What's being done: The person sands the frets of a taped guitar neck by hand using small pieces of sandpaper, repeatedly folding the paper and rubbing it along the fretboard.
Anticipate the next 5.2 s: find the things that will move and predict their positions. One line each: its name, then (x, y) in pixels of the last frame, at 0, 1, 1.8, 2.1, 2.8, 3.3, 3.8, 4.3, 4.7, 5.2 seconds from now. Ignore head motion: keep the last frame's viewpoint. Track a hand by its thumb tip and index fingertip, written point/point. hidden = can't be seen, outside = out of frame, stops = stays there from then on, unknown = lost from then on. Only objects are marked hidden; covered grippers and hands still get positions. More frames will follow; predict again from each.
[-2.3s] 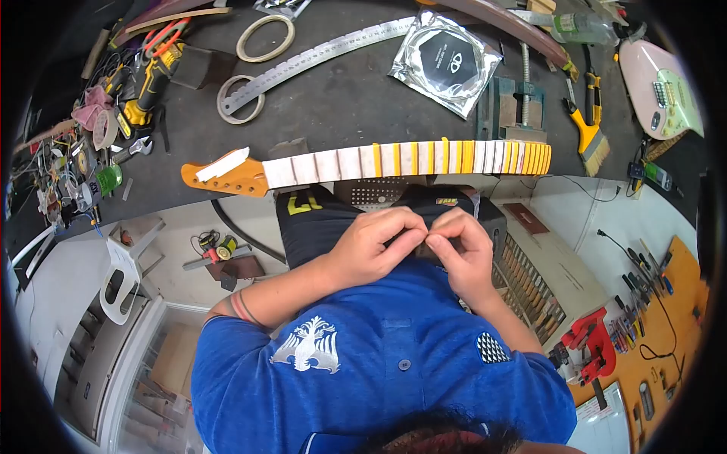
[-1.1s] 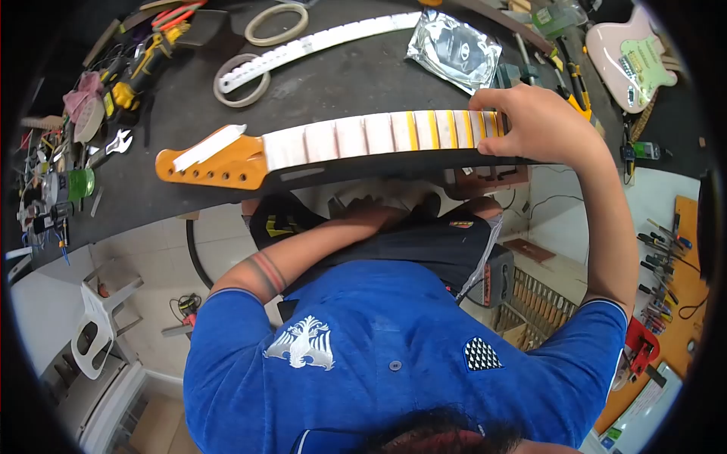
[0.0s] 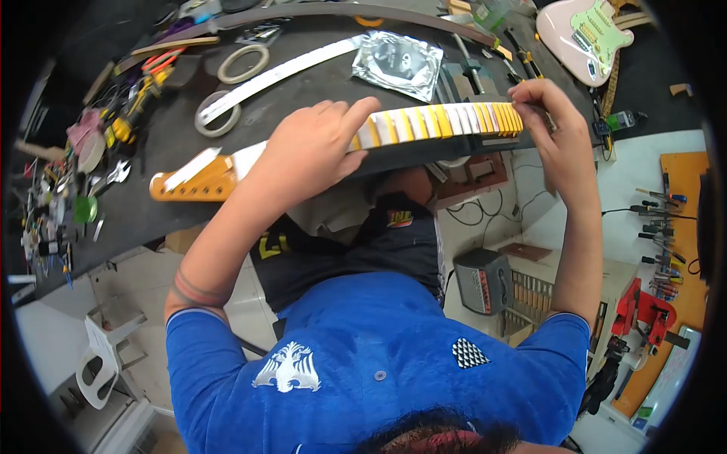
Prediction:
sandpaper strip with tan backing: hidden hidden (535, 200) (547, 160) (497, 208) (494, 198) (515, 183) (552, 114) (536, 122) (508, 136)
left hand: (349, 150)/(371, 109) (258, 201)/(227, 201) (271, 174)/(241, 165) (252, 195)/(223, 185) (261, 196)/(246, 192) (252, 173)/(224, 148) (265, 160)/(218, 136) (270, 152)/(220, 125) (267, 156)/(223, 128) (261, 162)/(223, 132)
right hand: (520, 104)/(521, 96) (516, 123)/(504, 117) (517, 130)/(507, 125) (529, 82)/(529, 76) (484, 174)/(482, 174) (483, 154)/(479, 155) (494, 146)/(493, 145) (508, 59)/(499, 51) (446, 36)/(438, 41) (452, 39)/(454, 28)

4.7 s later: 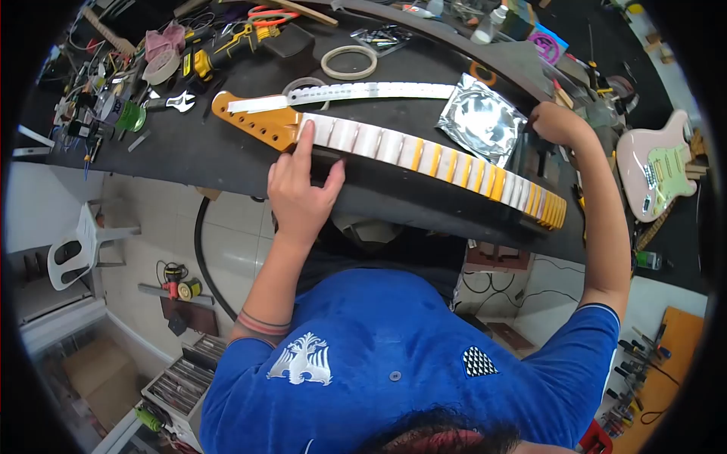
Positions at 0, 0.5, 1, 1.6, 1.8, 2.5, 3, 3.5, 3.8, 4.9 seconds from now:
sandpaper strip with tan backing: (577, 248) (549, 257) (502, 271) (534, 204) (455, 136) hidden hidden hidden hidden hidden
left hand: (334, 166)/(306, 121) (327, 170)/(306, 127) (457, 209)/(466, 192) (486, 192)/(489, 185) (453, 288)/(459, 283) (434, 278)/(434, 276) (446, 282)/(440, 278) (445, 284)/(440, 280) (440, 284)/(437, 280) (305, 106)/(302, 102)
right hand: (538, 125)/(529, 124) (546, 139)/(552, 131) (467, 189)/(469, 186) (516, 154)/(520, 136) (442, 131)/(425, 113) (365, 144)/(336, 125) (357, 149)/(336, 132) (357, 148)/(334, 131) (360, 148)/(333, 133) (364, 143)/(338, 129)

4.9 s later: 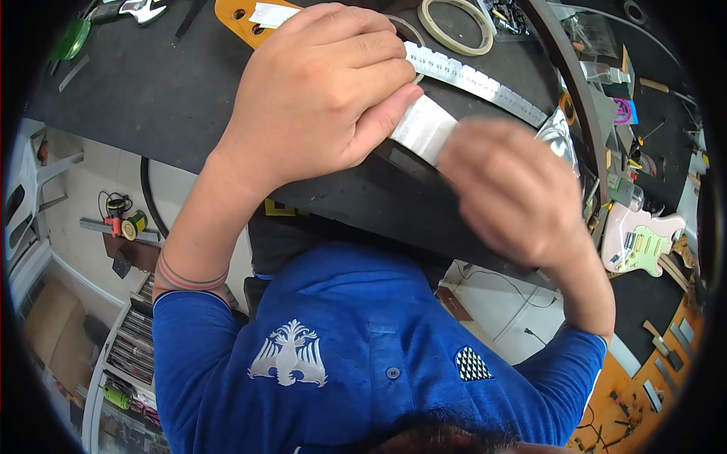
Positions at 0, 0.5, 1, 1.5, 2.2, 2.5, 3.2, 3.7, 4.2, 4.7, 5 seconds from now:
right hand: (477, 191)/(456, 160) (472, 181)/(454, 148) (466, 202)/(444, 172) (480, 182)/(465, 146) (479, 189)/(455, 150) (473, 210)/(440, 169) (480, 178)/(454, 144) (470, 197)/(446, 165) (476, 186)/(456, 151) (462, 189)/(448, 165) (532, 89)/(524, 74)

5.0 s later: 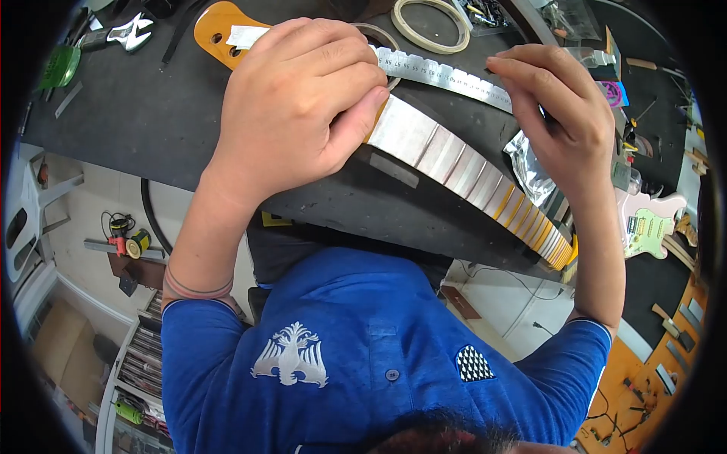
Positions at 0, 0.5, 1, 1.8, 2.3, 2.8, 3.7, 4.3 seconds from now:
sandpaper strip with tan backing: hidden (614, 355) (603, 402) (605, 394) (546, 307) (549, 221) hidden hidden
right hand: (509, 80)/(497, 66) (659, 350)/(684, 289) (600, 431)/(630, 416) (622, 374)/(657, 337) (558, 263)/(554, 237) (522, 185)/(529, 176) (473, 173)/(451, 138) (455, 187)/(437, 154)

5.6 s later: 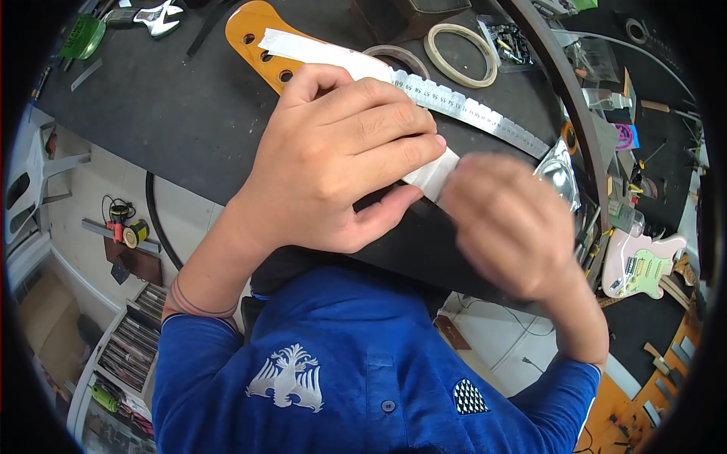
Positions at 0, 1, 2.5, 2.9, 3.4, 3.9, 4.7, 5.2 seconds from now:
left hand: (396, 187)/(436, 148) (396, 186)/(434, 146) (490, 285)/(484, 291) (402, 117)/(399, 124) (402, 125)/(409, 126) (404, 149)/(426, 140) (416, 194)/(446, 145) (422, 201)/(444, 145)
right hand: (471, 228)/(458, 191) (470, 223)/(459, 190) (493, 293)/(506, 287) (541, 246)/(547, 222) (488, 223)/(489, 203) (488, 229)/(486, 209) (485, 238)/(483, 213) (479, 252)/(474, 227)

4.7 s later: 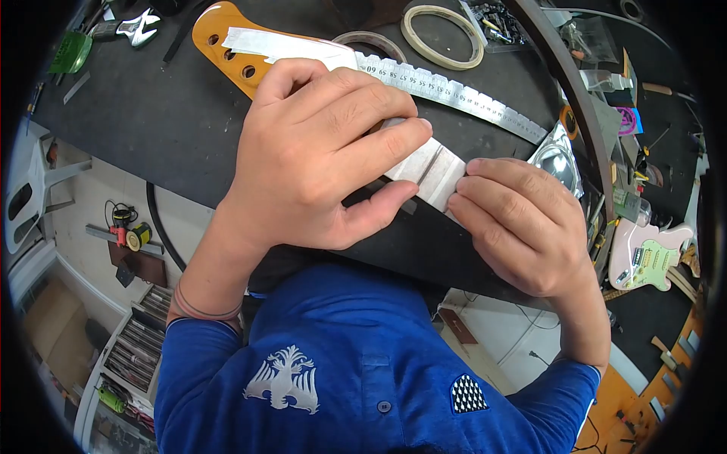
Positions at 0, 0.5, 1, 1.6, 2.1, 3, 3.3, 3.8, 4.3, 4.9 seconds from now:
right hand: (474, 230)/(469, 202) (468, 246)/(460, 218) (471, 240)/(462, 214) (470, 241)/(457, 217) (479, 230)/(462, 202) (468, 238)/(458, 213) (477, 222)/(464, 194) (469, 227)/(458, 207) (480, 229)/(461, 207) (504, 186)/(497, 162)

